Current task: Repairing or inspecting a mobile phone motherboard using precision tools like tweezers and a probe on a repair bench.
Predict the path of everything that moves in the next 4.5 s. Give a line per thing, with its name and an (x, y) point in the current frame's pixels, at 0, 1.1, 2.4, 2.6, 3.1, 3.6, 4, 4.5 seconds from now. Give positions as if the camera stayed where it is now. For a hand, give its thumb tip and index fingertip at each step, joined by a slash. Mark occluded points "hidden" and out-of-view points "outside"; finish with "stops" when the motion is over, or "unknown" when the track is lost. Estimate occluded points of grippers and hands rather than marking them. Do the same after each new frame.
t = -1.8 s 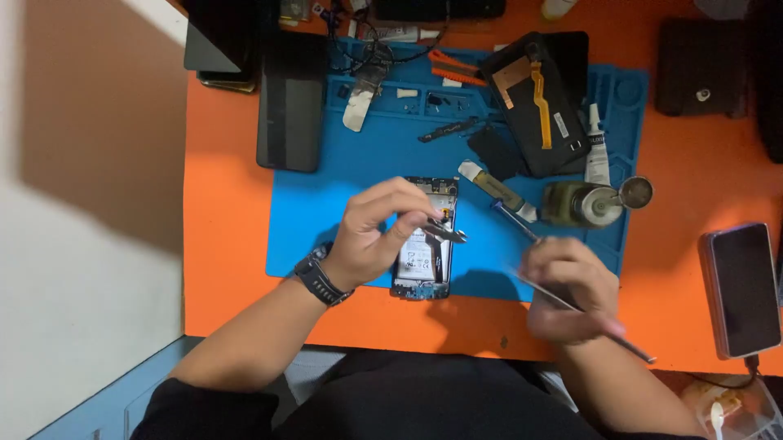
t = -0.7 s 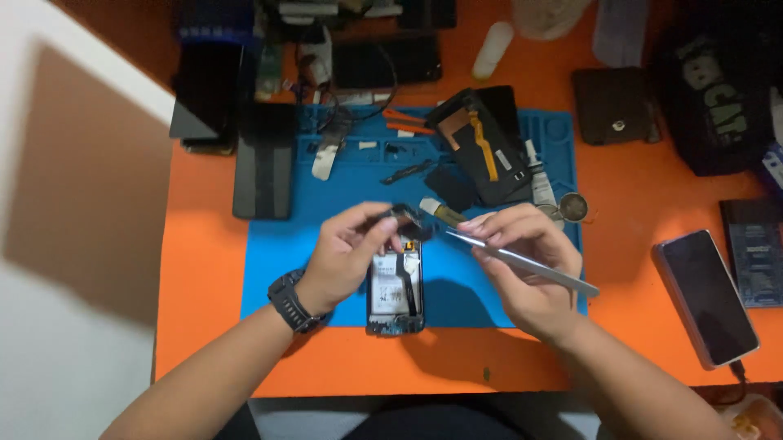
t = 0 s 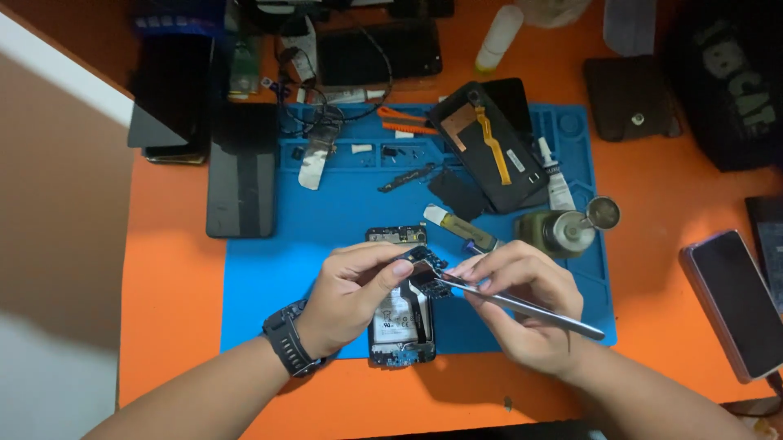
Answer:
blue phone motherboard: (427, 273) (429, 287) (425, 289) (424, 289) (425, 292) (424, 291) stops
metal tweezers: (521, 307) (520, 293) (503, 280) (503, 281) (503, 287) (498, 285) (503, 288) (503, 274)
left hand: (407, 266)/(424, 253) (409, 269)/(430, 266) stops
right hand: (467, 292)/(481, 292) (470, 298)/(481, 293) (458, 292)/(476, 284) (458, 291)/(473, 286) (455, 298)/(471, 292) (449, 292)/(467, 292) (449, 295)/(473, 294) (455, 284)/(473, 281)

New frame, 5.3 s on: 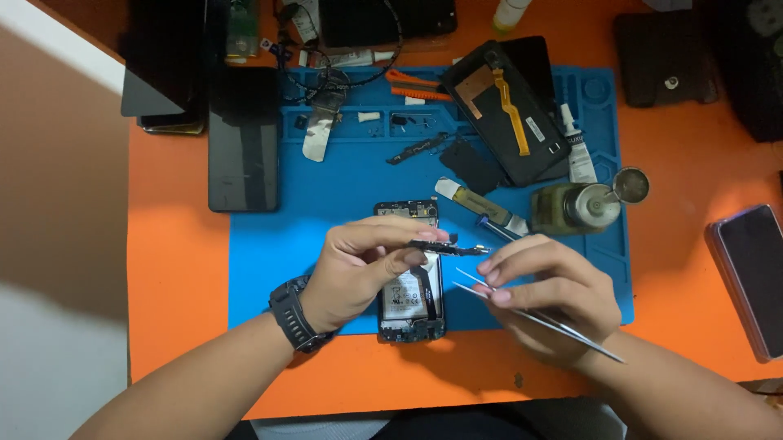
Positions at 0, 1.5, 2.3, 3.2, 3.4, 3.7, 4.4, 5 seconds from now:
blue phone motherboard: (448, 248) (451, 239) (450, 237) (449, 251) (452, 255) (456, 263) (448, 262) (442, 264)
metal tweezers: (541, 319) (545, 255) (490, 306) (483, 316) (488, 326) (492, 333) (485, 333) (482, 328)
left hand: (420, 260)/(433, 240) (422, 243)/(428, 247) (428, 250)/(435, 239) (423, 248)/(435, 256) (424, 253)/(436, 260) (426, 259)/(436, 262) (423, 261)/(428, 268) (420, 266)/(423, 271)
right hand: (483, 303)/(492, 297) (486, 264)/(499, 250) (464, 249)/(451, 233) (461, 264)/(451, 271) (467, 269)/(451, 277) (470, 275)/(455, 285) (455, 291)/(445, 282) (438, 300)/(449, 279)

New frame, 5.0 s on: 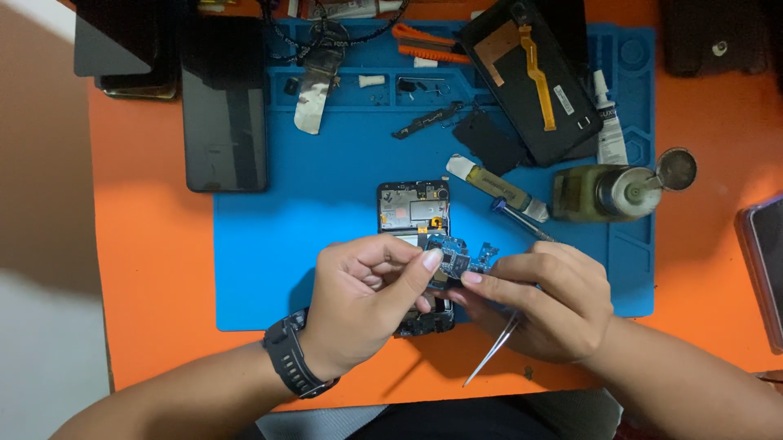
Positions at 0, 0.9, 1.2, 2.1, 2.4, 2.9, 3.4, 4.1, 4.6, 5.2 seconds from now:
blue phone motherboard: (459, 259) (470, 296) (471, 300) (463, 305) (462, 306) (445, 240) (474, 255) (477, 265) (469, 257) (461, 245)
metal tweezers: (504, 334) (528, 345) (528, 348) (529, 349) (528, 350) (514, 328) (547, 323) (564, 327) (578, 307) (641, 292)
left hand: (435, 262)/(437, 266) (436, 280)/(436, 294) (435, 288)/(429, 302) (436, 307)/(425, 306) (435, 308)/(422, 311) (410, 226)/(426, 224) (461, 285)/(469, 220) (472, 277)/(469, 240) (441, 243)/(461, 249) (443, 250)/(462, 243)
right hand: (454, 299)/(468, 278) (470, 334)/(507, 293) (470, 334)/(509, 301) (474, 342)/(497, 290) (475, 346)/(493, 289) (467, 290)/(486, 252) (486, 265)/(495, 242) (492, 265)/(488, 262) (557, 244)/(504, 242) (559, 264)/(565, 274)

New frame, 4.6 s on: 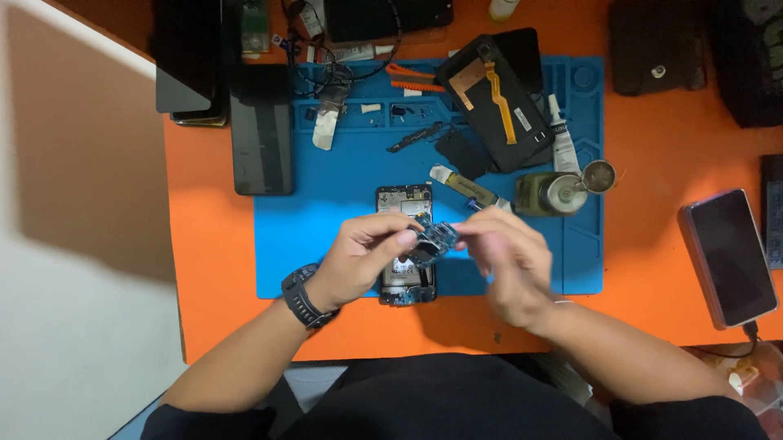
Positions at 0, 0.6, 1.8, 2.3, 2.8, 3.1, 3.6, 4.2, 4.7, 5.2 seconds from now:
metal tweezers: (504, 276) (540, 264) (547, 270) (529, 266) (526, 258) (523, 249) (514, 232) (518, 236) (523, 255) (518, 267)
left hand: (413, 232)/(429, 237) (412, 236)/(429, 232) (419, 251)/(430, 246) (417, 258)/(422, 246) (416, 253)/(425, 247) (417, 253)/(426, 246) (416, 253)/(428, 250) (410, 248)/(425, 245) (409, 247)/(408, 241) (413, 253)/(418, 246)
right hand: (488, 232)/(458, 232) (491, 246)/(494, 253) (493, 270)/(500, 260) (479, 264)/(483, 259) (477, 261)/(480, 259) (474, 254)/(476, 254) (473, 247)/(477, 245) (466, 250)/(479, 252) (475, 265)/(482, 263) (467, 266)/(477, 267)

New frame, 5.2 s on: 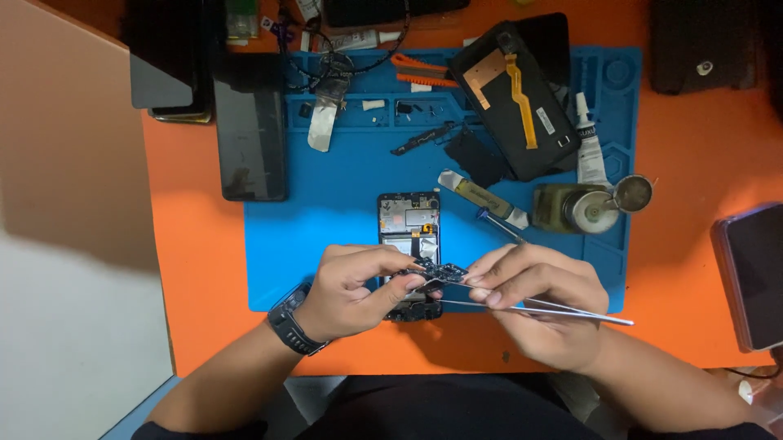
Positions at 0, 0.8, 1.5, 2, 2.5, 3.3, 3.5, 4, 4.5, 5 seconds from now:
blue phone motherboard: (436, 274) (441, 279) (439, 284) (439, 285) (435, 284) (438, 283) (438, 283) (438, 284) stops
metal tweezers: (538, 308) (539, 291) (533, 287) (534, 306) (532, 326) (531, 317) (530, 315) (529, 301) (531, 287) (528, 285)
left hand: (417, 282)/(423, 272) (420, 282)/(428, 276) (417, 285)/(431, 285) (421, 288)/(428, 279) (416, 292)/(421, 280) (418, 292)/(423, 279) (419, 291)/(424, 278) (420, 295)/(427, 283) (421, 298)/(431, 286) (417, 289)/(435, 284)
right hand: (478, 303)/(490, 305) (485, 295)/(490, 299) (480, 293)/(491, 303) (471, 311)/(485, 315) (485, 327)/(486, 327) (470, 314)/(484, 314) (472, 314)/(482, 312) (478, 299)/(480, 303) (479, 306)/(492, 303) (483, 301)/(480, 301)

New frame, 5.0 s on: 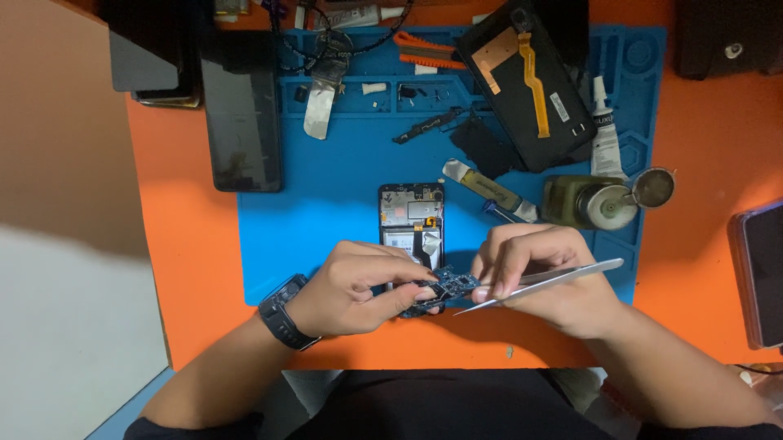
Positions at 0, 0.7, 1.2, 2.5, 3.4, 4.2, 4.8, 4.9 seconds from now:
blue phone motherboard: (445, 287) (433, 255) (447, 230) (466, 222) (437, 217) (451, 283) (449, 306) (448, 305)
metal tweezers: (541, 285) (564, 285) (505, 230) (532, 222) (485, 204) (526, 267) (524, 290) (524, 289)
left hand: (421, 287)/(440, 282) (417, 248)/(432, 246) (445, 286)/(425, 228) (72, 65)/(38, 27) (56, 28)/(56, 10) (68, 39)/(83, 26) stops
right hand: (492, 302)/(488, 301) (532, 282)/(522, 285) (464, 237)/(475, 224) (472, 239)/(492, 224) (449, 232)/(455, 217) (466, 290)/(480, 267) (461, 307)/(472, 294) (460, 307)/(471, 292)

